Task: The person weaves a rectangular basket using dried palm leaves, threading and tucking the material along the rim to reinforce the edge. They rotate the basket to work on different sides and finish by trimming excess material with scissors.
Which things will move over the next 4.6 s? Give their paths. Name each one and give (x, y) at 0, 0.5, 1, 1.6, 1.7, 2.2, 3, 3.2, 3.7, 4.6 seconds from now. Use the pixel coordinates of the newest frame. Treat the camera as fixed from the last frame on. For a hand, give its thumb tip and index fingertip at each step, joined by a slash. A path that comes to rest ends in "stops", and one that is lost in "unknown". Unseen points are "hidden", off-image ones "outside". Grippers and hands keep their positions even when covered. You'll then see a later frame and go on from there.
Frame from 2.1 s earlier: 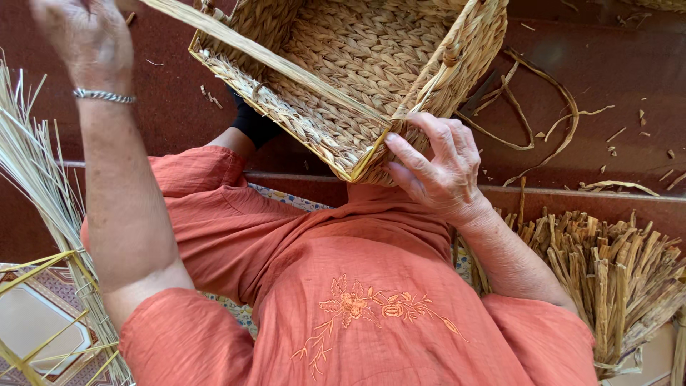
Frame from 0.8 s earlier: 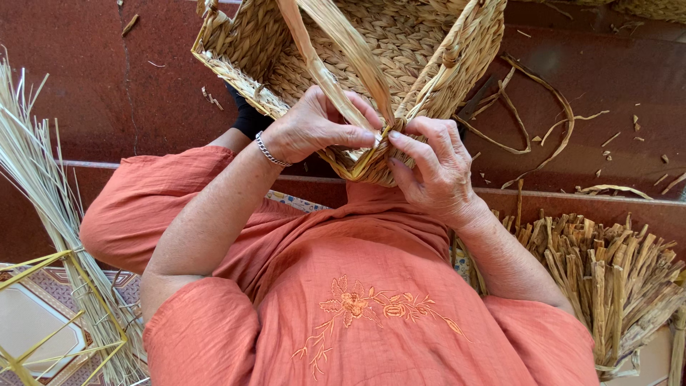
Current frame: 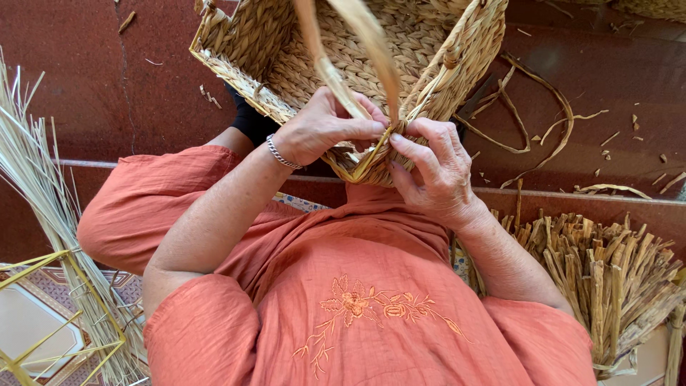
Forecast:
rectangular woven basket: (352, 64) (355, 66) (358, 68) (360, 69) (361, 69) (364, 74) (357, 74) (358, 75) (360, 69) (354, 68)
long dried leaf strip: (348, 11) (324, 53) (465, 185) (411, 149) (406, 151) (409, 188) (243, 84) (253, 97) (289, 85) (399, 71)
left hand: (379, 128)/(380, 124) (380, 122)/(386, 115) (386, 122)/(393, 118) (408, 130)/(387, 130) (401, 127)/(384, 132) (398, 183)/(396, 138) (130, 32)/(92, 8) (154, 44)/(151, 28) (248, 51)/(266, 54) (388, 136)/(388, 129)
right hand: (396, 160)/(397, 137) (400, 143)/(408, 144) (572, 242)/(571, 241) (433, 165)/(432, 150) (415, 160)/(417, 153) (411, 215)/(421, 213) (398, 172)/(397, 144) (391, 180)/(396, 146) (392, 171)/(394, 143) (390, 166)/(405, 130)

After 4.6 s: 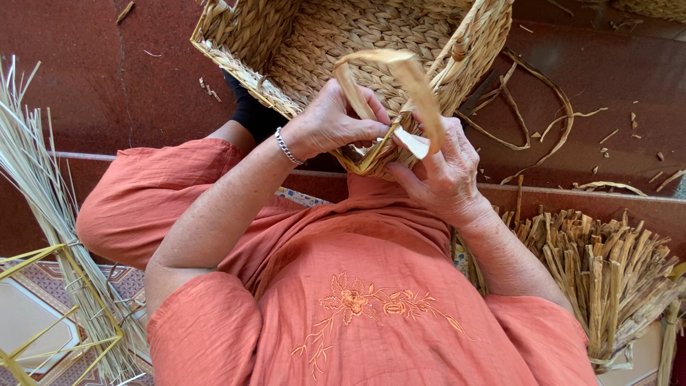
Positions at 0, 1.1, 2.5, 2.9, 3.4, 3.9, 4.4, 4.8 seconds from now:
long dried leaf strip: (399, 64) (313, 107) (418, 180) (399, 162) (358, 191) (221, 69) (273, 70) (255, 78)
left hand: (387, 131)/(387, 123) (386, 130)/(392, 119) (381, 149)/(379, 127) (387, 152)/(380, 133) (360, 121)/(366, 109) (171, 55)/(168, 41) (176, 40)/(141, 3) (173, 31)/(219, 41)
right hand: (389, 162)/(405, 124) (398, 143)/(407, 137) (440, 181)/(435, 159) (396, 180)/(410, 185) (401, 176)/(404, 166) (390, 170)/(396, 142) (382, 172)/(390, 144) (375, 171)/(384, 140)

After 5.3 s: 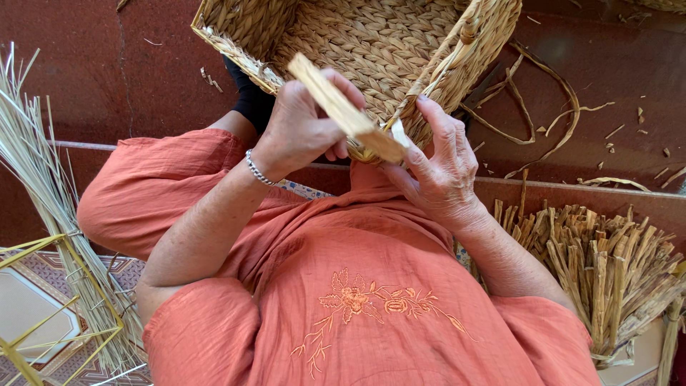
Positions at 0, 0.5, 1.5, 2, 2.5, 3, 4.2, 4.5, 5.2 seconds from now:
long dried leaf strip: (338, 105) (344, 120) (381, 57) (403, 3) (426, 188) (406, 158) (295, 117) (245, 54) (249, 65)
left hand: (364, 115)/(363, 104) (374, 126)/(378, 122) (387, 120)/(389, 104) (389, 117)/(390, 102) (390, 130)/(393, 104) (386, 133)/(379, 125) (279, 70)/(299, 73) (184, 9)/outside (168, 19)/(202, 30)
right hand: (389, 158)/(395, 126) (390, 156)/(396, 125) (385, 144)/(407, 116) (409, 140)/(415, 145) (489, 262)/(490, 261) (419, 173)/(413, 162) (400, 151)/(401, 128) (390, 161)/(396, 135) (387, 158)/(391, 137)

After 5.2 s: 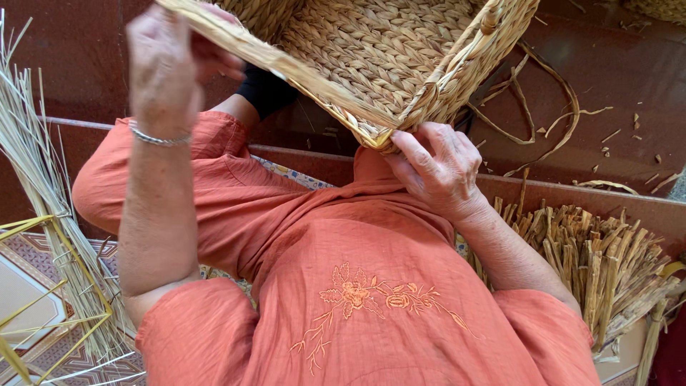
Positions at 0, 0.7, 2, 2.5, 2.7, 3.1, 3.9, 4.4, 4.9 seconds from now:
rectangular woven basket: (373, 41) (368, 36) (368, 34) (369, 38) (367, 35) (368, 32) stops
long dried leaf strip: (252, 51) (357, 163) (367, 116) (424, 177) (434, 186) (405, 144) (337, 159) (224, 66) (261, 60)
left hand: outside/(204, 12) (373, 117)/(385, 105) (397, 125)/(397, 110) (388, 130)/(395, 121) (387, 127)/(394, 111) (383, 135)/(382, 107) (343, 111)/(363, 102) (176, 35)/(150, 4) outside
right hand: (389, 154)/(396, 133) (390, 153)/(400, 127) (398, 135)/(402, 127) (478, 243)/(479, 244) (480, 248)/(485, 247) (410, 160)/(409, 153) (402, 151)/(404, 141) (385, 141)/(397, 131) (386, 138)/(391, 128)

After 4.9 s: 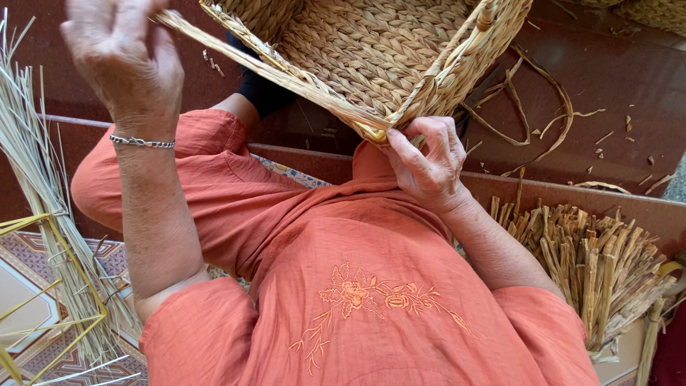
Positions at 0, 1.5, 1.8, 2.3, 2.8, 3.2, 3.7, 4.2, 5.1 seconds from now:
rectangular woven basket: (369, 39) (367, 34) (368, 38) (368, 32) (366, 37) (366, 42) (366, 40) (365, 36) (368, 17)
long dried leaf strip: (263, 70) (379, 84) (363, 107) (377, 98) (379, 91) (425, 177) (419, 175) (396, 152) (241, 32)
left hand: (133, 9)/outside (384, 119)/(383, 109) (382, 121)/(384, 106) (386, 118)/(390, 116) (381, 106)/(388, 107) (380, 135)/(394, 124) (382, 140)/(383, 109) (383, 132)/(375, 116) (314, 76)/(325, 85)
right hand: (385, 144)/(389, 134) (389, 145)/(403, 126) (390, 137)/(405, 126) (394, 133)/(402, 123) (404, 137)/(409, 137) (482, 238)/(482, 240) (431, 173)/(423, 151) (390, 171)/(409, 184) (380, 146)/(432, 95)

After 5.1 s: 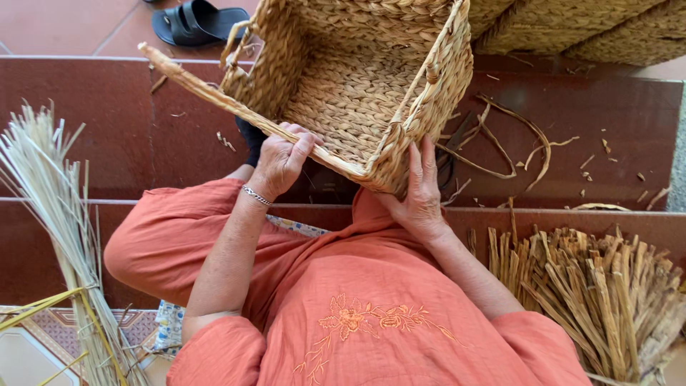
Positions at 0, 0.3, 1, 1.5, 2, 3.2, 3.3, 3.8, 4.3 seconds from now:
rectangular woven basket: (349, 88) (341, 71) (342, 92) (350, 95) (351, 101) (343, 103) (345, 102) (345, 99) (343, 96)
long dried leaf strip: (247, 112) (280, 110) (306, 66) (349, 45) (353, 8) (461, 30) (445, 22) (454, 1) (485, 36)
left hand: (309, 139)/(320, 145) (335, 118)/(350, 126) (324, 61)/(334, 54) outside outside/(319, 17) (423, 90)/(425, 80) (425, 83)/(429, 71) (419, 95)/(415, 88) (424, 87)/(423, 81)
right hand: (376, 192)/(413, 142) (414, 160)/(438, 115) (437, 100)/(449, 59) (432, 96)/(445, 65) (434, 97)/(444, 73) (425, 101)/(444, 98) (424, 98)/(443, 95) (436, 95)/(446, 96) (455, 123)/(468, 107)

